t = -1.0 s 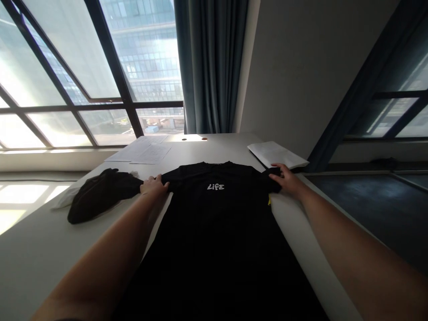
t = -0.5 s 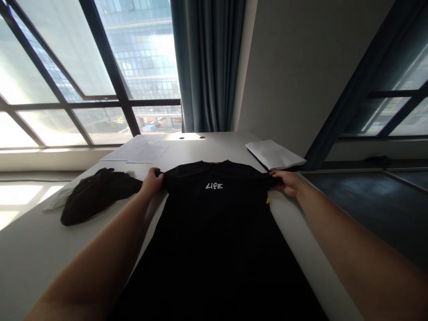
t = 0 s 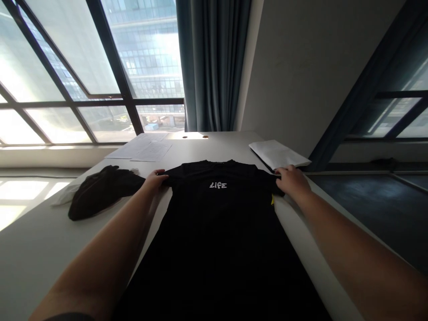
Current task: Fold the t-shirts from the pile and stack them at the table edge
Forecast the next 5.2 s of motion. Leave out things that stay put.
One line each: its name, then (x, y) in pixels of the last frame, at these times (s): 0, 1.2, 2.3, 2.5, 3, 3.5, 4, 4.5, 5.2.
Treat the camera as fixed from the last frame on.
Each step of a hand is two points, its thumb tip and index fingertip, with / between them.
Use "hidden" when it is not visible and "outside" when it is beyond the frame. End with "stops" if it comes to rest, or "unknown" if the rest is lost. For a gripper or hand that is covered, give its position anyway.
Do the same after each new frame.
black t-shirt with white and yellow print: (219, 225) (212, 227) (211, 228) (211, 227) (209, 225) (209, 225) (209, 225) (209, 225) (217, 228)
left hand: (170, 176)/(165, 170) (169, 173)/(168, 173) (193, 193)/(193, 181) (190, 200)/(190, 186) (175, 238)/(176, 219) (184, 281)/(197, 246) (178, 198)/(177, 186) (186, 215)/(189, 198) (190, 217)/(197, 202)
right hand: (277, 179)/(273, 174) (172, 198)/(172, 189) (193, 182)/(195, 175) (194, 181)/(197, 173) (193, 181)/(196, 173) (188, 183)/(188, 177) (179, 173)/(181, 166) (184, 167)/(185, 159) (278, 179)/(280, 177)

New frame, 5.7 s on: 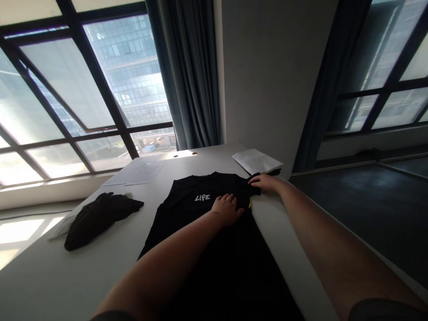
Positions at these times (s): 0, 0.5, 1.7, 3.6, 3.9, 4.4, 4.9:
black t-shirt with white and yellow print: (214, 245) (208, 227) (210, 234) (213, 238) stops
left hand: (243, 210)/(237, 199) (260, 207)/(247, 198) (190, 256)/(195, 232) (198, 189)/(195, 183) (196, 181)/(194, 177) (188, 194)/(186, 184) outside/(151, 306)
right hand: (251, 183)/(248, 182) (243, 175)/(235, 168) (218, 205)/(218, 193) (201, 185)/(202, 181) (202, 182)/(203, 177) (207, 179)/(207, 172) outside/(230, 302)

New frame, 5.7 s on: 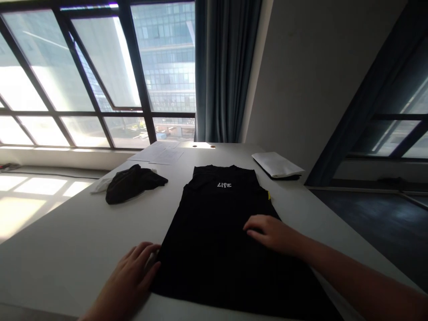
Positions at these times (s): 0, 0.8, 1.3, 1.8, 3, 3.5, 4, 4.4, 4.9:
black t-shirt with white and yellow print: (226, 227) (214, 222) (226, 219) (232, 216) (236, 214) (238, 216) (226, 217) (226, 219) (228, 213)
right hand: (247, 231)/(242, 231) (188, 172)/(191, 166) (201, 161)/(200, 164) (220, 172)/(220, 169) unknown

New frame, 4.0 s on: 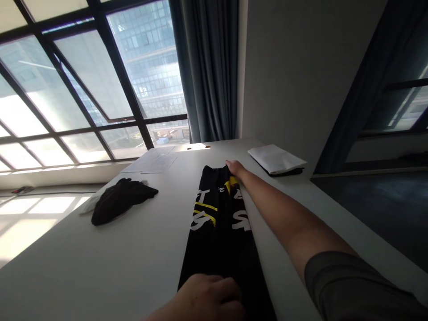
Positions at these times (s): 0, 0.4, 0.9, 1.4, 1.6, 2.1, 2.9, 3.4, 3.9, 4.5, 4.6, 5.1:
black t-shirt with white and yellow print: (222, 225) (220, 227) (214, 227) (215, 231) (214, 232) (215, 236) (219, 237) (219, 235) (220, 236) (221, 231) (220, 230) (219, 238)
left hand: outside/(234, 315) outside/(224, 318) (199, 292)/(205, 286) outside/(201, 281) outside/(187, 310) outside (187, 249)/(186, 251) (185, 237)/(180, 246) (199, 200)/(201, 194) (202, 181)/(199, 173) (202, 179)/(199, 170) (191, 209)/(198, 205)
right hand: (221, 163)/(223, 166) (217, 176)/(218, 171) outside/(210, 289) outside/(207, 300) (234, 305)/(216, 300) outside (243, 247)/(248, 252) (247, 235)/(248, 233) (237, 206)/(233, 200) (228, 178)/(227, 174) (227, 175)/(226, 170) (239, 205)/(229, 205)

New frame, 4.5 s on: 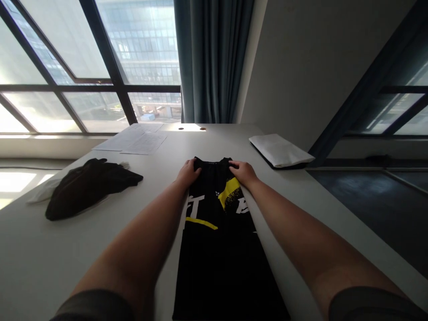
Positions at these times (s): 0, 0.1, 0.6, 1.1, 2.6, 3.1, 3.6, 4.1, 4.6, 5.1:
black t-shirt with white and yellow print: (219, 227) (220, 227) (224, 244) (224, 243) (225, 249) outside (235, 307) (242, 320) (245, 309) (237, 294)
left hand: (199, 169)/(196, 159) (199, 167)/(197, 155) (188, 206)/(198, 203) (207, 201)/(210, 188) (202, 313)/(207, 312) (195, 270)/(195, 270) (194, 250)/(196, 243) (221, 320)/(236, 271) (227, 248)/(219, 246) (217, 242)/(213, 243)
right hand: (230, 168)/(228, 162) (231, 165)/(229, 159) (250, 205)/(238, 204) (237, 196)/(227, 187) unknown

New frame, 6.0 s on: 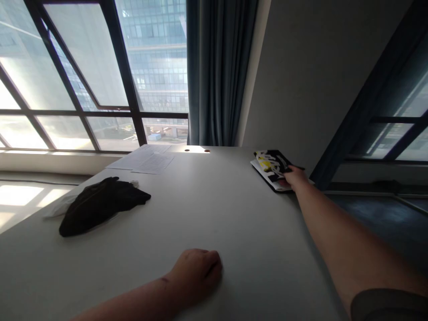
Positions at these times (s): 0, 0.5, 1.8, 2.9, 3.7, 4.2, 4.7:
black t-shirt with white and yellow print: (275, 198) (280, 172) (285, 178) stops
black Nike t-shirt: (99, 203) (99, 203) (106, 202) (209, 216) (210, 221) (219, 242) (230, 274)
left hand: (218, 267)/(216, 275) (218, 266)/(217, 273) (108, 198)/(109, 195) (170, 216)/(177, 209) (181, 217)/(177, 219) (168, 234)/(170, 227) unknown

